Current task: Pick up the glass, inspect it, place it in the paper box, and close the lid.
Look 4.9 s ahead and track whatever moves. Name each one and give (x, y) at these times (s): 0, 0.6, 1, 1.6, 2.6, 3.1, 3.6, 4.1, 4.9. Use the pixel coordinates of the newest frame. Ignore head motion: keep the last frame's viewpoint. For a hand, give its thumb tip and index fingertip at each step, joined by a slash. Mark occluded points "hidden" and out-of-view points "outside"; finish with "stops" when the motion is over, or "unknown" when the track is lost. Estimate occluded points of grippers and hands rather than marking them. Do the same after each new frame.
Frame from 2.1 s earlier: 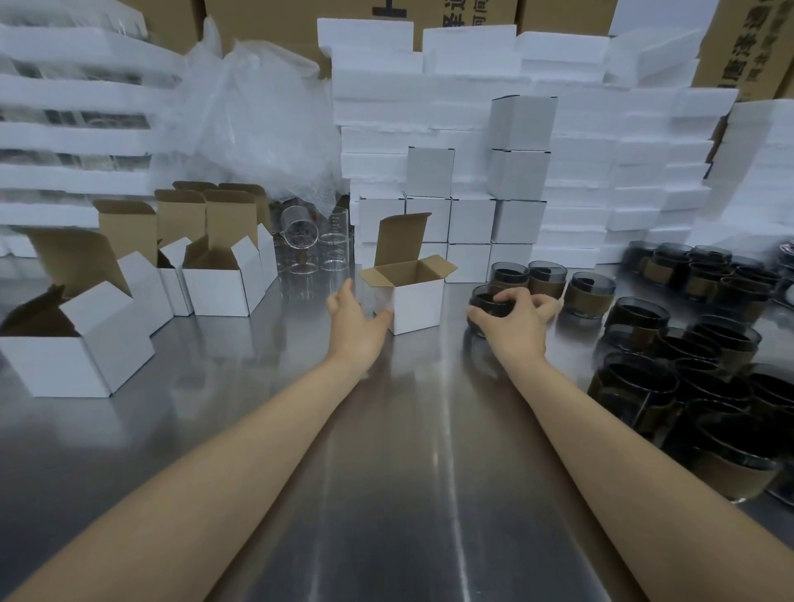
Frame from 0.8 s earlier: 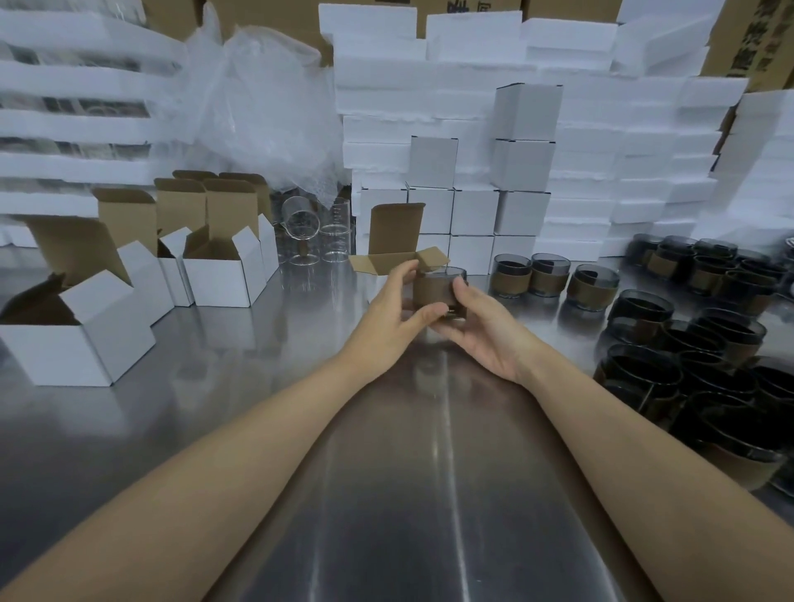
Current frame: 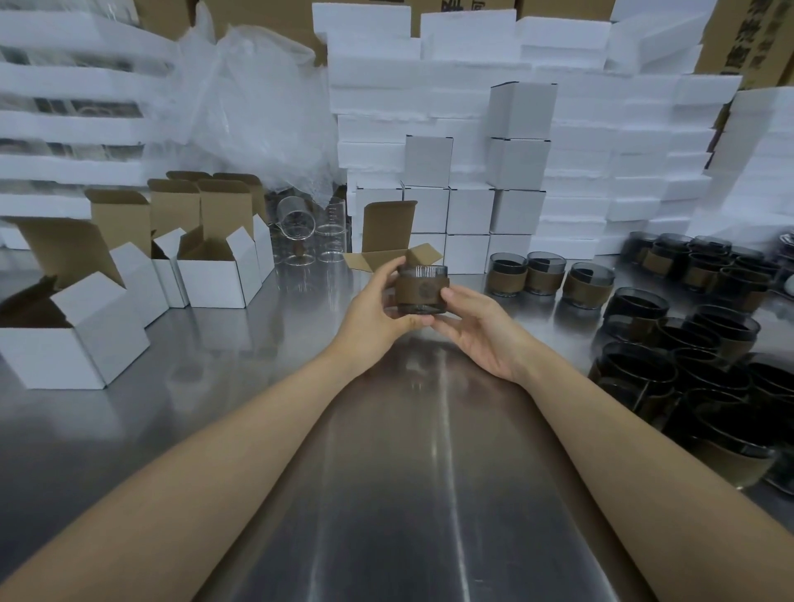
smoked glass cup with brown sleeve: (422, 289) (430, 295) (428, 292) (440, 287) (425, 292) (429, 287) (428, 290) (439, 294) (440, 267)
small white paper box: (387, 278) (387, 278) (387, 278) (387, 278) (387, 278) (387, 278) (387, 278) (387, 278) (414, 297)
left hand: (431, 322)/(410, 261) (415, 321)/(429, 266) (418, 319)/(422, 267) (434, 297)/(429, 270) (443, 318)/(419, 263) (439, 317)/(408, 272) (424, 318)/(414, 263) (442, 318)/(426, 261) (373, 273)/(371, 256)
right hand: (439, 293)/(419, 286) (413, 324)/(434, 264) (415, 321)/(433, 263) (462, 268)/(423, 309) (448, 283)/(421, 279) (450, 280)/(420, 281) (444, 288)/(419, 286) (453, 276)/(416, 278) (448, 249)/(456, 250)

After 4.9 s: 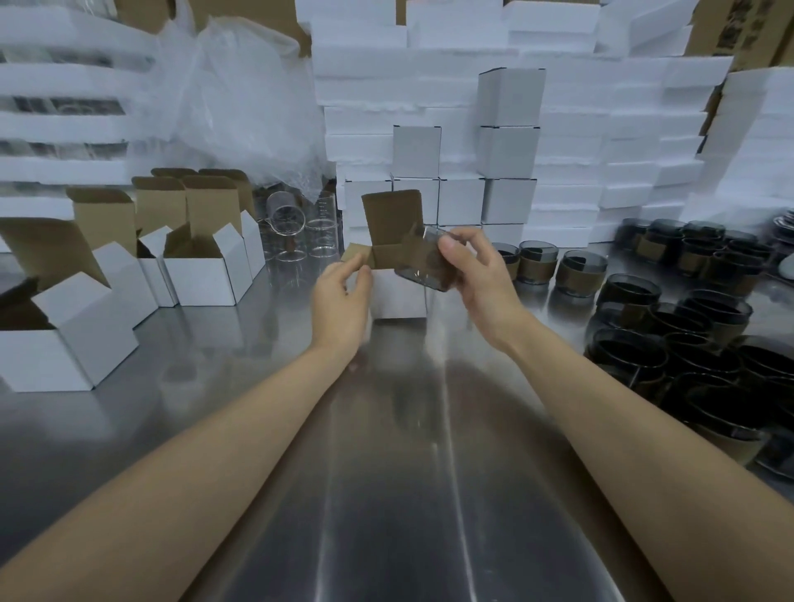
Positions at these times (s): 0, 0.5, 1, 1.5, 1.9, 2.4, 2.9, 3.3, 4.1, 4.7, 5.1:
smoked glass cup with brown sleeve: (428, 258) (416, 241) (412, 266) (412, 273) (410, 280) (413, 289) hidden hidden hidden hidden hidden
small white paper box: (398, 288) (406, 296) (412, 300) (414, 298) (414, 306) (406, 318) (407, 320) (403, 312) (401, 310) (401, 302) (383, 270)
left hand: (362, 266)/(360, 249) (381, 273)/(391, 261) (390, 279)/(400, 270) (380, 272)/(394, 253) (373, 257)/(391, 258) (396, 277)/(390, 244) (400, 264)/(415, 264) (381, 276)/(397, 261) (389, 279)/(405, 267) (407, 333)/(381, 262) (387, 294)/(374, 258)
right hand: (436, 240)/(444, 241) (412, 250)/(432, 248) (413, 274)/(417, 272) (435, 283)/(458, 244) (421, 288)/(438, 243) (407, 301)/(438, 253) (407, 299)/(407, 276) (405, 298)/(435, 269) (424, 275)/(401, 269) (425, 274)/(428, 265) (393, 316)/(411, 266)

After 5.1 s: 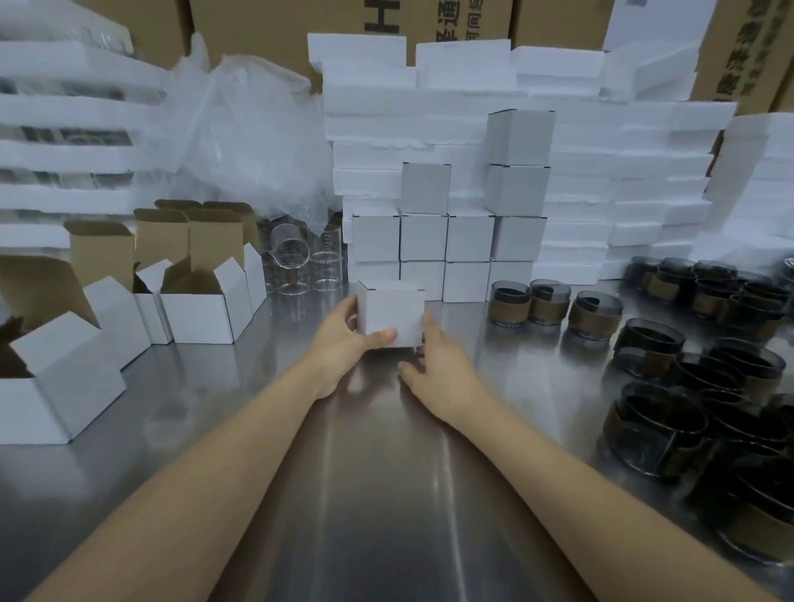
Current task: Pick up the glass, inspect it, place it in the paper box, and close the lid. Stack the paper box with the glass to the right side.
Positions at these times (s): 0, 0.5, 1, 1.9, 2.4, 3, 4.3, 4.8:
small white paper box: (392, 314) (382, 195) (370, 187) stops
small white paper box: (206, 309) (206, 309) (206, 309) (198, 307) (336, 325) (422, 349) (412, 354) (412, 358)
left hand: (394, 336)/(381, 298) (388, 217)/(355, 180) (353, 207)/(362, 198) (249, 322)/(233, 294) (361, 344)/(376, 313) (424, 372)/(461, 354) (391, 322)/(364, 299) (404, 338)/(392, 343)
right hand: (400, 360)/(420, 306) (399, 223)/(412, 189) (377, 233)/(379, 219) (406, 376)/(385, 366) (401, 323)/(419, 294) (443, 313)/(446, 295) (460, 311)/(451, 295) (389, 365)/(430, 319)

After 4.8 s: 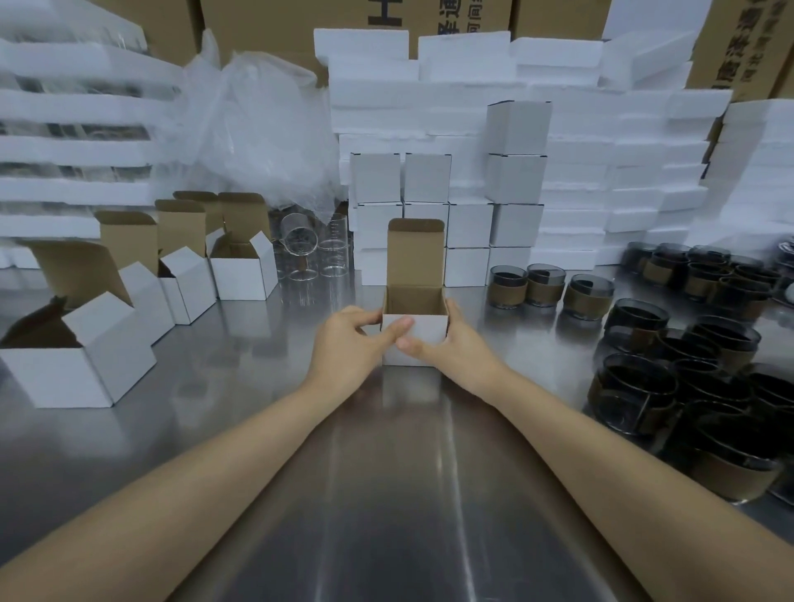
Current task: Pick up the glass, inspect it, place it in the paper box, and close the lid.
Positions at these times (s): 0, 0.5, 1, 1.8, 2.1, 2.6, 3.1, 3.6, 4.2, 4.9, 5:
small white paper box: (414, 331) (412, 336) (401, 341) (404, 336) (407, 324) (390, 324) stops
smoked glass cup with brown sleeve: (633, 393) (633, 393) (633, 393) (633, 393) (633, 393) (633, 394) (404, 261) (400, 300) (414, 302) stops
left hand: (407, 315)/(396, 321) (421, 330)/(380, 273) (412, 341)/(386, 296) (412, 359)/(386, 292) (466, 318)/(465, 285) (627, 416)/(631, 391) (415, 284)/(418, 273) (371, 299)/(385, 273) (413, 312)/(403, 269) (398, 301)/(396, 267) (376, 291)/(387, 267)
right hand: (393, 340)/(431, 298) (398, 365)/(428, 307) (393, 368)/(434, 298) (399, 367)/(429, 290) (440, 285)/(475, 247) unknown

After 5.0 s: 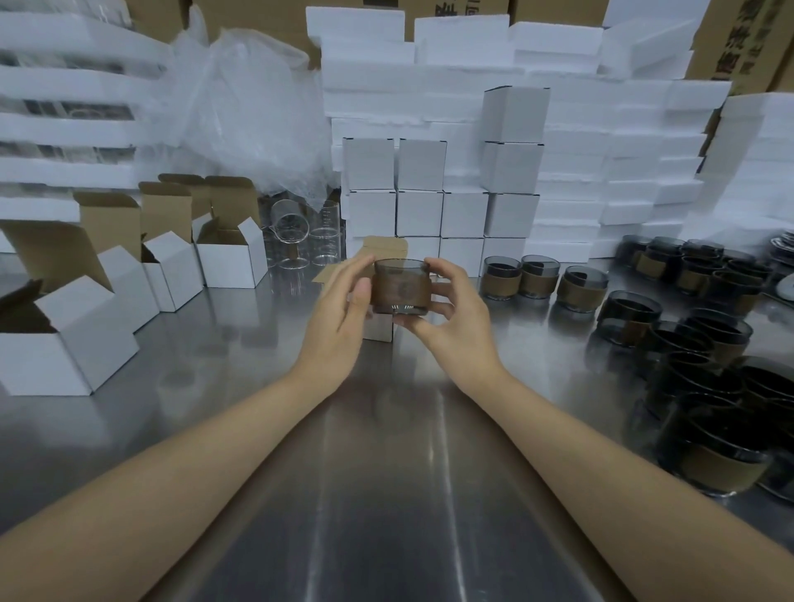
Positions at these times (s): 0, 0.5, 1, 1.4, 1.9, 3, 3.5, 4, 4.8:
smoked glass cup with brown sleeve: (401, 287) (411, 283) (406, 283) (409, 290) (406, 284) (400, 291) (400, 294) (404, 289) (431, 268)
left hand: (366, 278)/(377, 254) (407, 301)/(394, 248) (402, 313)/(387, 249) (398, 317)/(382, 244) (403, 312)/(388, 249) (406, 321)/(378, 250) (422, 327)/(388, 244) (404, 324)/(379, 245) (378, 292)/(357, 270)
right hand: (391, 315)/(425, 259) (417, 288)/(425, 263) (407, 312)/(424, 247) (402, 318)/(427, 263) (399, 317)/(423, 246) (394, 323)/(417, 263) (398, 327)/(412, 269) (395, 330)/(420, 245) (422, 286)/(448, 252)

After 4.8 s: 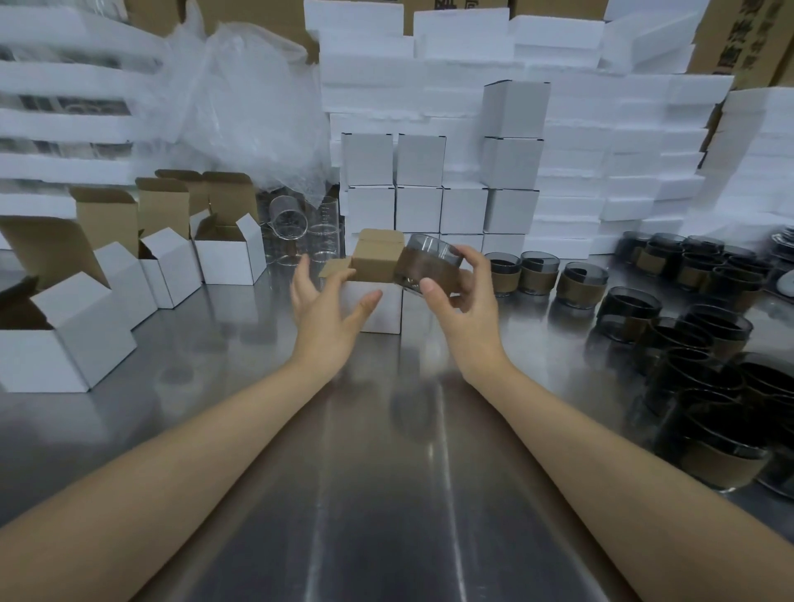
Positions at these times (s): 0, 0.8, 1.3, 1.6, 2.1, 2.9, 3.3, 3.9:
small white paper box: (372, 300) (410, 325) (410, 321) (409, 319) (411, 324) (401, 326) stops
smoked glass cup with brown sleeve: (429, 264) (415, 275) (404, 293) (404, 293) hidden hidden hidden hidden
left hand: (376, 289)/(355, 267) (405, 315)/(402, 309) (407, 314)/(393, 281) (408, 315)/(397, 285) (392, 289)/(406, 298) (391, 276)/(398, 272) (390, 279)/(397, 270) (388, 301)/(400, 271)
right hand: (421, 282)/(447, 248) (415, 299)/(427, 252) (434, 289)/(427, 258) (471, 284)/(447, 269) (433, 283)/(421, 268) (414, 288)/(402, 286) (396, 290)/(395, 279) (410, 296)/(388, 290)

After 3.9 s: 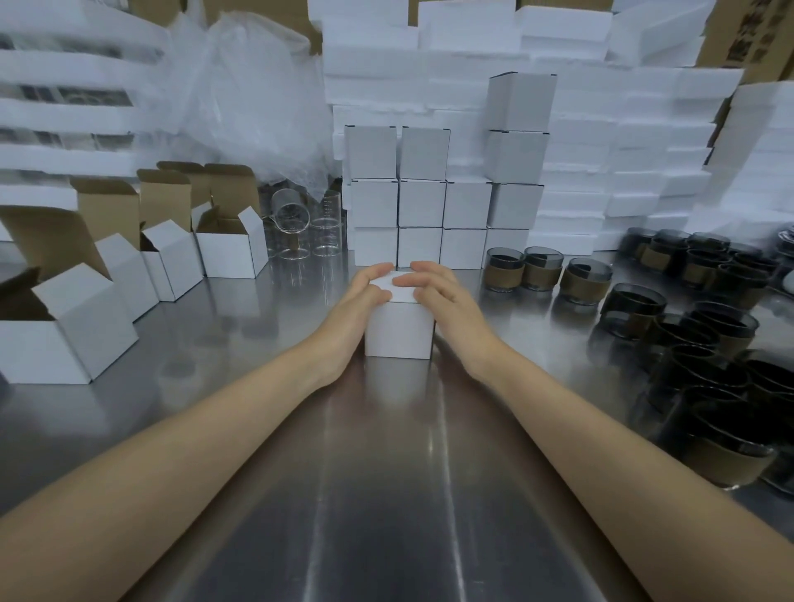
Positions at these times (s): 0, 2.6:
small white paper box: (399, 320) (473, 159)
left hand: (391, 296)/(403, 265) (472, 191)/(448, 158)
right hand: (413, 291)/(390, 284) (486, 150)/(510, 135)

